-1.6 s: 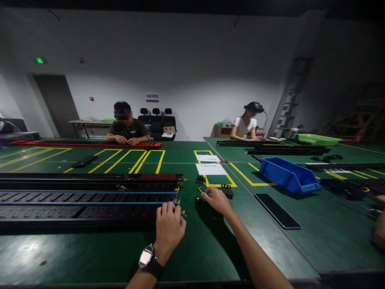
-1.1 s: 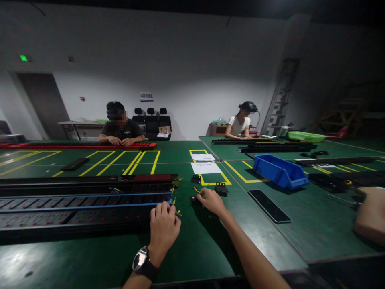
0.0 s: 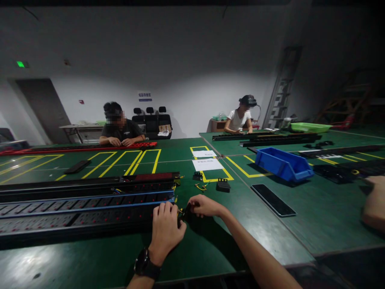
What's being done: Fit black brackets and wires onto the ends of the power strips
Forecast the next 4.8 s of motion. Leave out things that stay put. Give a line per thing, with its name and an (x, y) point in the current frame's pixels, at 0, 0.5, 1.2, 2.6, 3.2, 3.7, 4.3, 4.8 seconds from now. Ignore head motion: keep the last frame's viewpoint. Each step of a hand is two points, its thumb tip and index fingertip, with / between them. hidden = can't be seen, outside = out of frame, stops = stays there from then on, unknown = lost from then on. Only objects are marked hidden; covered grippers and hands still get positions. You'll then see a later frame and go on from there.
long yellow-green wire: (199, 187) (199, 187) (199, 187) (199, 187) (199, 187) (199, 187) (191, 182) (185, 178)
right hand: (194, 212)/(189, 212) (189, 215)/(184, 212) (184, 211)/(181, 208) (184, 212)/(181, 208) (184, 212)/(181, 208) (190, 207)/(186, 207) (198, 188)/(198, 189) (191, 181)/(189, 182)

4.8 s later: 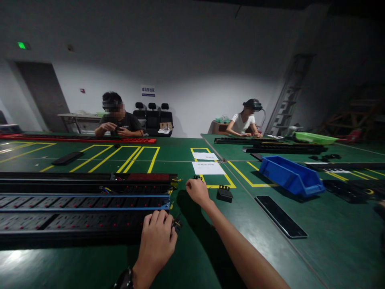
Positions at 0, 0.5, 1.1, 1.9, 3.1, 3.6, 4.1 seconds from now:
right hand: (189, 185)/(187, 186) (182, 182)/(181, 176) (181, 181)/(180, 175) (184, 179)/(183, 178) (226, 185)/(226, 186) stops

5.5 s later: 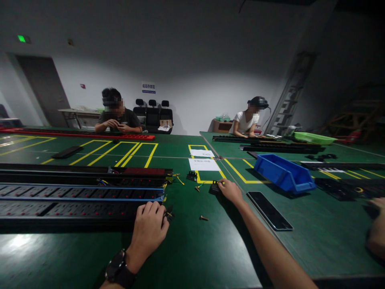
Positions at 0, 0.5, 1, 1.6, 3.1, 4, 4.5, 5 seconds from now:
short yellow wire: (198, 188) (198, 188) (198, 188) (198, 188) (192, 188) (186, 192) stops
right hand: (219, 183)/(219, 183) (220, 183)/(219, 184) (220, 184)/(219, 184) (221, 180)/(222, 175) (195, 188)/(190, 188) (189, 194)/(184, 190) stops

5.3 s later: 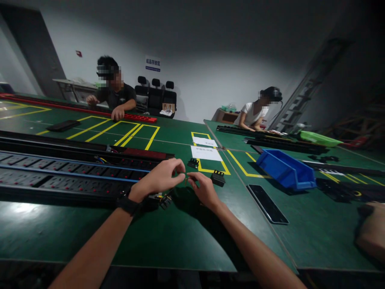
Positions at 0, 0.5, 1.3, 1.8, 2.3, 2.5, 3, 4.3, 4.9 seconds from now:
black three-slot bracket: (219, 174) (219, 174) (219, 174) (219, 174) (219, 174) (219, 174) (219, 174) (214, 175) (215, 167)
left hand: (184, 176)/(183, 177) (184, 180)/(184, 181) (168, 173)/(166, 176) (167, 177)/(164, 179) (166, 177)/(162, 178) (168, 177)/(164, 181) stops
right hand: (190, 180)/(186, 176) (189, 180)/(187, 171) (193, 176)/(193, 169) (193, 178)/(191, 172) (191, 179)/(190, 173) (193, 178)/(191, 172) (223, 167)/(222, 166) (215, 182)/(214, 177) (219, 166)/(217, 167)

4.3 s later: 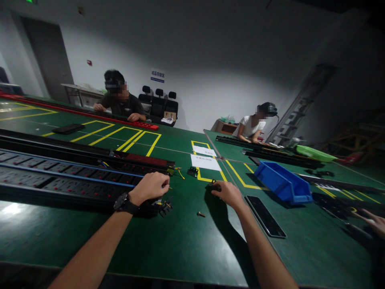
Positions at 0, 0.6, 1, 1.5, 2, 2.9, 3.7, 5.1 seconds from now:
black three-slot bracket: (214, 184) (214, 176) (174, 186) (167, 191) (166, 193) (161, 198) hidden hidden
short yellow wire: (201, 214) (201, 214) (201, 214) (201, 214) (201, 214) (201, 214) (201, 214) (172, 172)
left hand: (167, 186)/(165, 188) (167, 185)/(165, 188) (166, 185)/(166, 188) (166, 186)/(166, 188) (167, 180)/(166, 184) (168, 182)/(166, 185) (167, 181)/(166, 186) (161, 169)/(163, 171)
right hand: (214, 191)/(213, 186) (218, 175)/(216, 176) (182, 184)/(180, 186) (173, 186)/(171, 188) (174, 184)/(168, 184) (180, 186)/(176, 188) (229, 181)/(225, 184) (173, 169)/(174, 172)

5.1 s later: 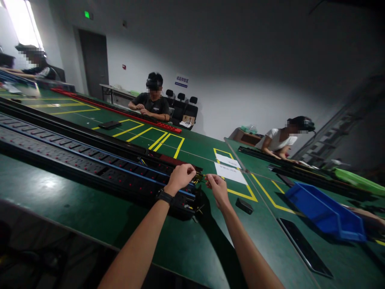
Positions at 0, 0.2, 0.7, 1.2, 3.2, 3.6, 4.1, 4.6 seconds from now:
black three-slot bracket: (244, 206) (244, 206) (244, 206) (244, 206) (238, 195) (208, 180) (200, 180) (201, 182)
right hand: (207, 175)/(205, 177) (209, 176)/(203, 177) (204, 178)/(197, 178) (204, 178)/(197, 178) (242, 190)/(238, 190) (212, 184)/(210, 183) (203, 184)/(198, 175) (208, 186)/(203, 177)

